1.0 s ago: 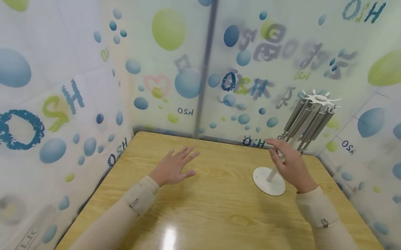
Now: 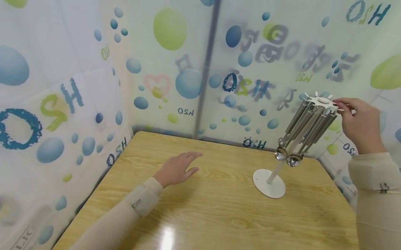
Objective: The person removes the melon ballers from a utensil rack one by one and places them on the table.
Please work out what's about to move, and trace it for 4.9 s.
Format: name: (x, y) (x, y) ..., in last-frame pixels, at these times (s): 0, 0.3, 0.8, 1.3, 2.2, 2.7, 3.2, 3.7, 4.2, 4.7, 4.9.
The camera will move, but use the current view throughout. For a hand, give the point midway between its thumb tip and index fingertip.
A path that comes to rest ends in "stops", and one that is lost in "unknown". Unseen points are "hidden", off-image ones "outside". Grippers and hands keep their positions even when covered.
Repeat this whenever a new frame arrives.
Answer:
large steel scoop: (296, 131) (296, 131) (296, 131) (296, 131) (296, 131) (297, 130) (296, 130) (295, 133) (293, 131) (280, 132) (271, 132)
left hand: (197, 162) (204, 158) (223, 154) (254, 145) (293, 126) (298, 122) (302, 118) (301, 119) (300, 119) (284, 118) (276, 119)

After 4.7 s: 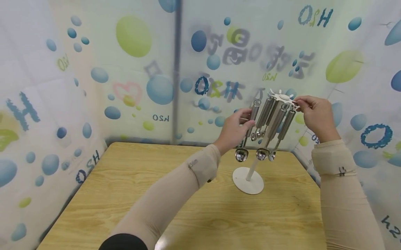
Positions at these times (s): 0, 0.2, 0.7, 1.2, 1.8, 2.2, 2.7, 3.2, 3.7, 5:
large steel scoop: (249, 129) (242, 130) (226, 139) (222, 155) (222, 166) (223, 173) (222, 179) (223, 180) (224, 180) (223, 187)
left hand: (251, 116) (243, 117) (227, 124) (222, 140) (221, 152) (221, 157) (221, 163) (221, 167) (222, 168) (226, 152)

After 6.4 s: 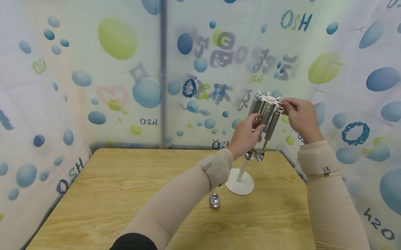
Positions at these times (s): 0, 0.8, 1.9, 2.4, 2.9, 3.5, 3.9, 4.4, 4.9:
large steel scoop: (259, 130) (256, 129) (235, 135) (215, 142) (201, 157) (200, 175) (199, 182) (200, 186) (200, 188)
left hand: (261, 120) (261, 119) (238, 122) (218, 129) (203, 141) (200, 159) (199, 167) (198, 174) (198, 175)

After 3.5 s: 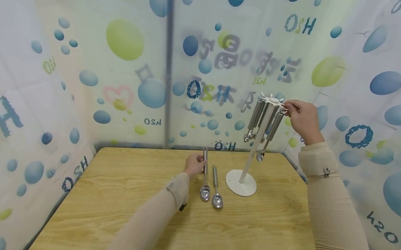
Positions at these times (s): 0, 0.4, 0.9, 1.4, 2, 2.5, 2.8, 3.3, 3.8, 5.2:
large steel scoop: (206, 174) (205, 181) (205, 185) (207, 187) (207, 199) stops
large steel scoop: (271, 134) (271, 134) (271, 134) (271, 134) (271, 134) (271, 134) (271, 134) (271, 134) (269, 135) (261, 138)
left hand: (203, 160) (202, 167) (201, 174) (201, 175) (217, 156) (250, 139) (261, 132) (266, 128) (271, 128) (265, 130)

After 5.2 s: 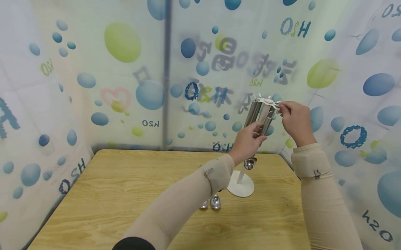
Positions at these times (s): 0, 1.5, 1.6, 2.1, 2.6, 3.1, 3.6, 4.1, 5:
large steel scoop: (259, 138) (212, 155) (209, 156) (195, 168) (191, 183) (189, 186) (191, 186) (191, 188) (190, 197)
left hand: (262, 130) (212, 141) (209, 143) (195, 153) (190, 166) (187, 172) (189, 177) (187, 178) (197, 154)

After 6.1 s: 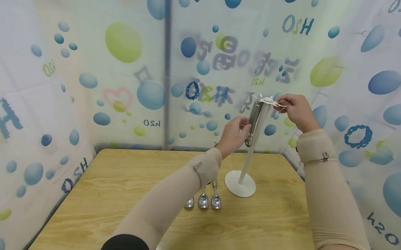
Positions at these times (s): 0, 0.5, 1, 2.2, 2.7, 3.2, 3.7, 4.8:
small steel melon baller: (252, 124) (251, 125) (250, 125) (248, 125) (247, 125) (242, 127) (230, 129) (192, 146)
left hand: (247, 122) (248, 122) (250, 124) (250, 123) (248, 124) (244, 125) (231, 127) (192, 142)

